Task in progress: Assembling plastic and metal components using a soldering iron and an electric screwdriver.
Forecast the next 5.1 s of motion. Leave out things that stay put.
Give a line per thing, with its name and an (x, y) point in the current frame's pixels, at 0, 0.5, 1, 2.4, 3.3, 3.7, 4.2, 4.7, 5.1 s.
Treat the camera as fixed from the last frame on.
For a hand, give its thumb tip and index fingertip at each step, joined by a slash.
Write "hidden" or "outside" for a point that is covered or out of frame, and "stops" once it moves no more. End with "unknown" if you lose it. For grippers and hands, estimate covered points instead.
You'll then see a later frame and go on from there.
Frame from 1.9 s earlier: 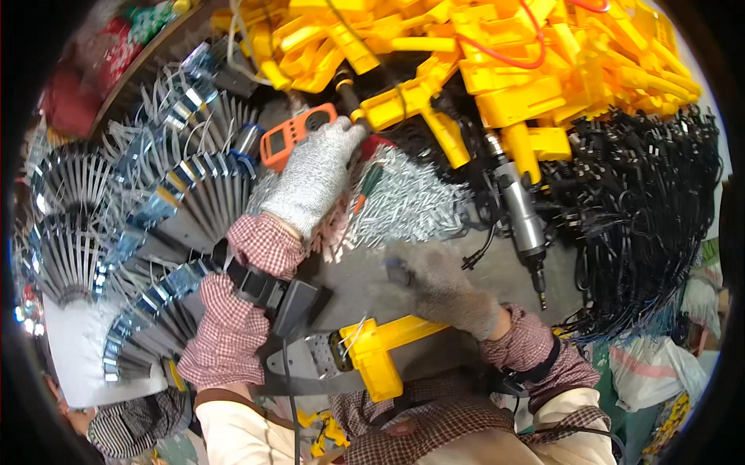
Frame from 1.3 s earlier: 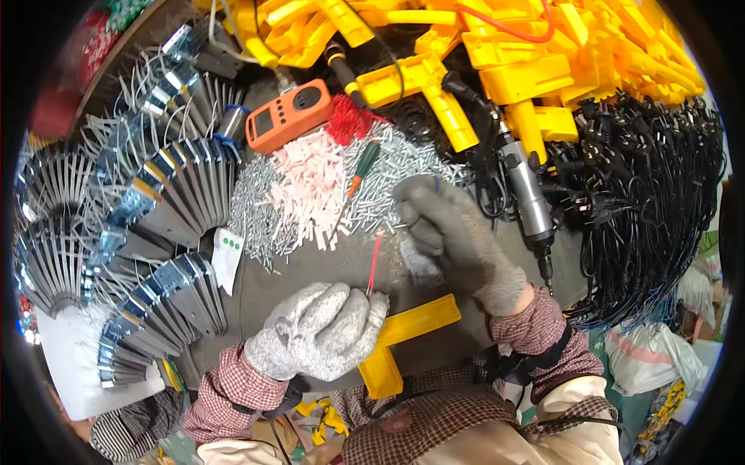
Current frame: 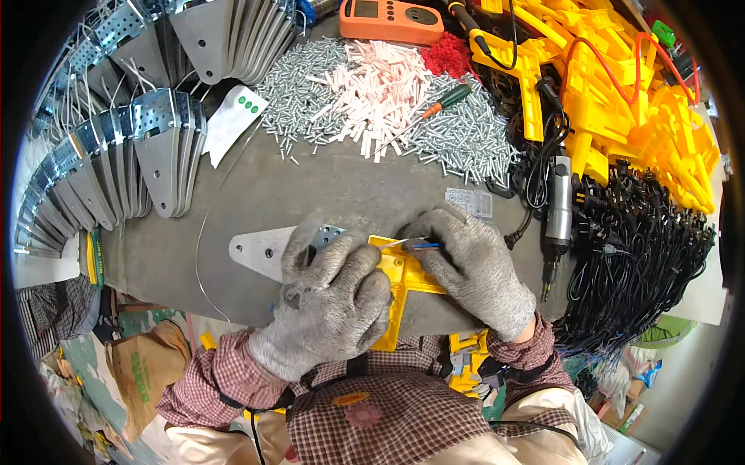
yellow housing half with metal heating plate: (392, 273) (396, 272) (401, 279) (383, 269) (384, 278) (385, 281) (385, 288) (390, 280) (389, 291)
red indicator light with wires: hidden hidden (413, 234) (394, 226) (373, 237) (364, 242) (380, 245) hidden hidden
left hand: (381, 303)/(374, 279) (380, 294)/(375, 274) (386, 255)/(391, 237) (378, 235)/(380, 215) (382, 249)/(385, 228) (384, 249)/(386, 230) (384, 262)/(388, 221) (380, 259)/(401, 238) (371, 261)/(397, 239)
right hand: (414, 252)/(414, 233) (409, 232)/(413, 225) (420, 227)/(412, 215) (405, 215)/(398, 206) (404, 240)/(401, 232) (402, 240)/(402, 225) (405, 258)/(403, 234) (409, 257)/(409, 220) (399, 261)/(403, 231)

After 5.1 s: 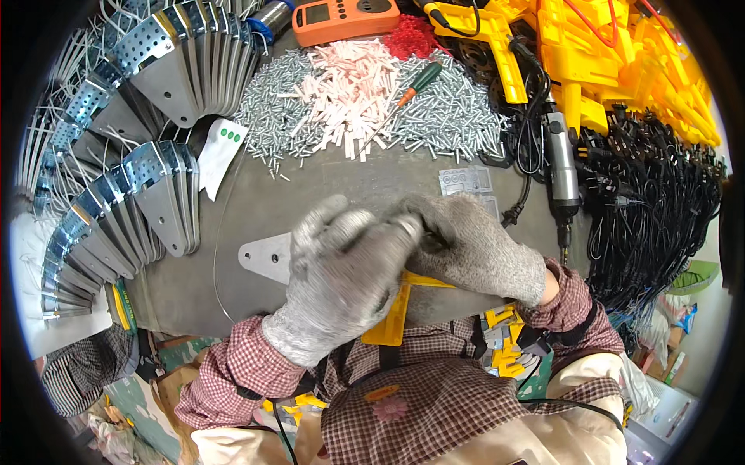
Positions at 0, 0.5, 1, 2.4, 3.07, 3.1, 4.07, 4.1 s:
yellow housing half with metal heating plate: (402, 285) (402, 282) (389, 266) (398, 264) (397, 267) (398, 267) (399, 279) (401, 276)
red indicator light with wires: hidden hidden (355, 218) (396, 221) (395, 204) (395, 204) (374, 216) (374, 216)
left hand: (377, 260)/(397, 235) (390, 258)/(411, 227) (328, 237)/(314, 190) (379, 262)/(384, 237) (389, 253)/(381, 218) (390, 251)/(384, 219) (384, 267)/(386, 241) (384, 271)/(386, 245)
right hand: (405, 254)/(404, 224) (407, 250)/(394, 226) (402, 224)/(399, 217) (448, 233)/(434, 216) (423, 248)/(417, 232) (423, 249)/(418, 233) (411, 257)/(394, 225) (411, 258)/(395, 227)

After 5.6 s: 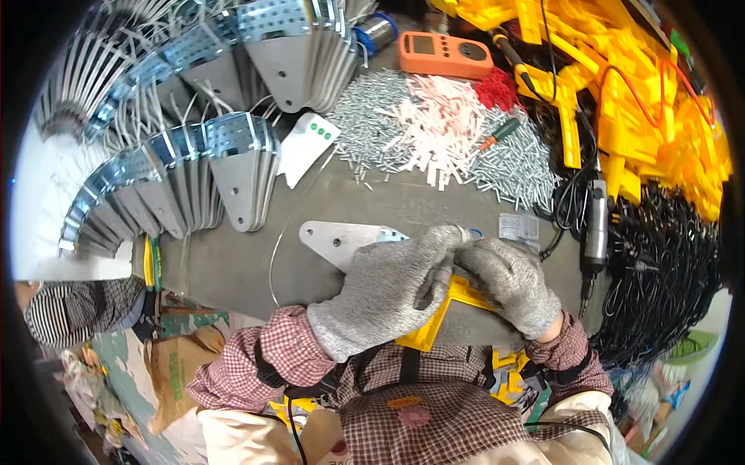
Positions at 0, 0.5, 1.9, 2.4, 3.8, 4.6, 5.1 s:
yellow housing half with metal heating plate: (453, 291) (428, 282) (428, 282) (428, 282) (428, 282) (428, 282) (444, 286)
black power cord: (568, 209) (532, 263) stops
black and yellow soldering iron: (514, 60) (514, 60) (531, 174) (521, 175) (525, 192) (554, 190) (542, 81)
thin silver solder wire: (279, 238) (276, 231) (322, 204) (328, 199) hidden hidden (289, 205)
left hand: (443, 266)/(460, 230) (261, 320)/(271, 300) (388, 269)/(421, 248) (405, 265)/(441, 248) (405, 303)/(454, 281) (352, 321)/(394, 298) (398, 304)/(405, 288)
right hand: (465, 279)/(453, 255) (493, 245)/(501, 174) (554, 115)/(532, 128) (542, 120)/(517, 131) (542, 136)/(520, 146) (583, 120)/(561, 130) (528, 81)/(534, 59)

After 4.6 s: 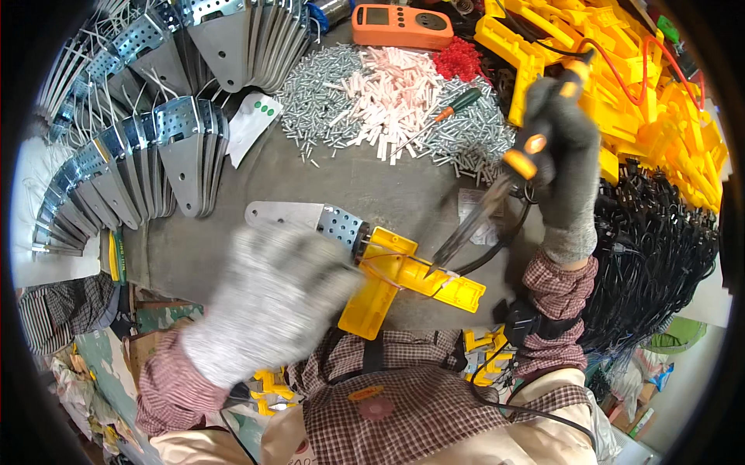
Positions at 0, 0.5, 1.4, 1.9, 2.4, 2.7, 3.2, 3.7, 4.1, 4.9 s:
yellow housing half with metal heating plate: (384, 262) (391, 264) (397, 261) (402, 265) (403, 266) (386, 242) (384, 236) (381, 237) (400, 312) (389, 245)
black power cord: (503, 242) (503, 242) (546, 205) (541, 211) (542, 210) (548, 180) (548, 180) (548, 180) (548, 180) (524, 204)
black and yellow soldering iron: (523, 163) (512, 53) (478, 19) stops
green and orange hand screwdriver: (452, 108) (452, 108) (452, 108) (452, 108) (452, 108) (452, 108) (521, 241) (455, 254) (475, 174) (489, 83)
left hand: (303, 306)/(346, 280) (354, 287)/(360, 270) (366, 257)/(381, 239) (372, 297)/(384, 275) (369, 294)/(388, 273) (361, 287)/(371, 255) (396, 298)/(394, 256) (398, 295)/(394, 250) (491, 239)/(510, 136) (375, 281)/(386, 255)
right hand: (555, 89)/(531, 99) (496, 51)/(504, 29) (446, 252)/(434, 243) (431, 208)/(434, 205) (429, 196)/(431, 188) (472, 108)/(466, 98) (460, 248)/(467, 224) (420, 265)/(420, 245) (423, 202)/(422, 167) (486, 268)/(474, 245)

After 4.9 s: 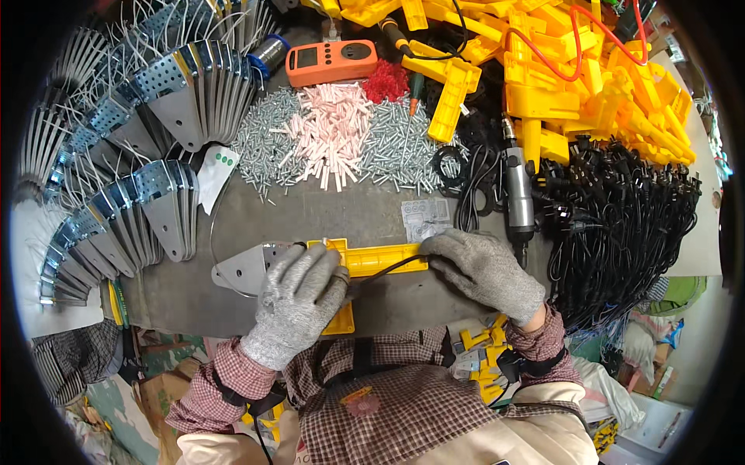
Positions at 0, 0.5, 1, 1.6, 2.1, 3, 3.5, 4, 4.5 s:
yellow housing half with metal heating plate: (346, 263) (327, 256) (326, 260) (330, 260) (294, 279) (287, 282) stops
yellow housing cover: hidden hidden hidden (532, 264) (347, 275) (339, 270) stops
left hand: (340, 297)/(342, 273) (349, 300)/(344, 281) (362, 336)/(340, 286) (371, 332)/(350, 281) (344, 369)/(339, 328) (265, 168)/(259, 154) (243, 178)/(248, 158) (236, 197)/(235, 186) (329, 346)/(329, 334)
right hand: (441, 270)/(427, 250) (369, 274)/(346, 253) (607, 104)/(620, 94) (478, 230)/(484, 193) (373, 274)/(364, 239) (276, 142)/(270, 130) (354, 262)/(330, 241) (369, 337)/(351, 321) (375, 338)/(348, 326)

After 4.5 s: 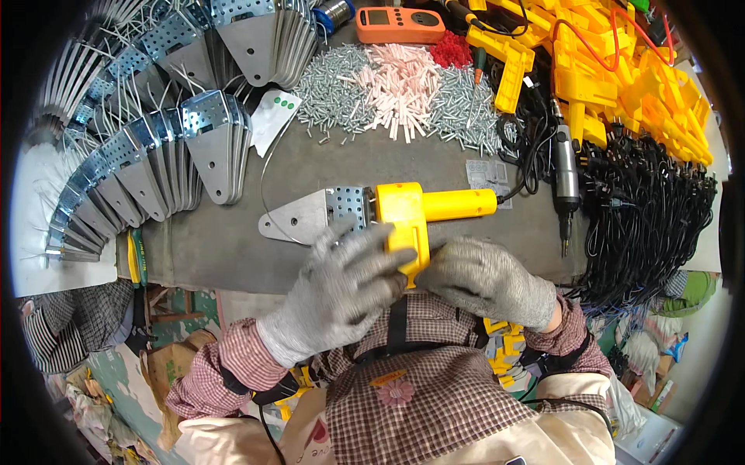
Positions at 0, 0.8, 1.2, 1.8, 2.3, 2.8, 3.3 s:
yellow housing cover: (404, 216) (404, 216) (404, 216) (401, 275) (399, 222) (397, 222) (405, 228)
left hand: (382, 304)/(387, 289) (308, 109)/(310, 96) (420, 167)/(419, 165) (459, 225)/(466, 198) (320, 139)/(326, 120) (391, 179)/(393, 170) (405, 210)/(414, 177)
right hand: (439, 291)/(416, 274) (334, 85)/(333, 75) (497, 190)/(494, 162) (475, 227)/(481, 212) (471, 225)/(477, 210) (472, 232)/(478, 217) (473, 233)/(479, 220)

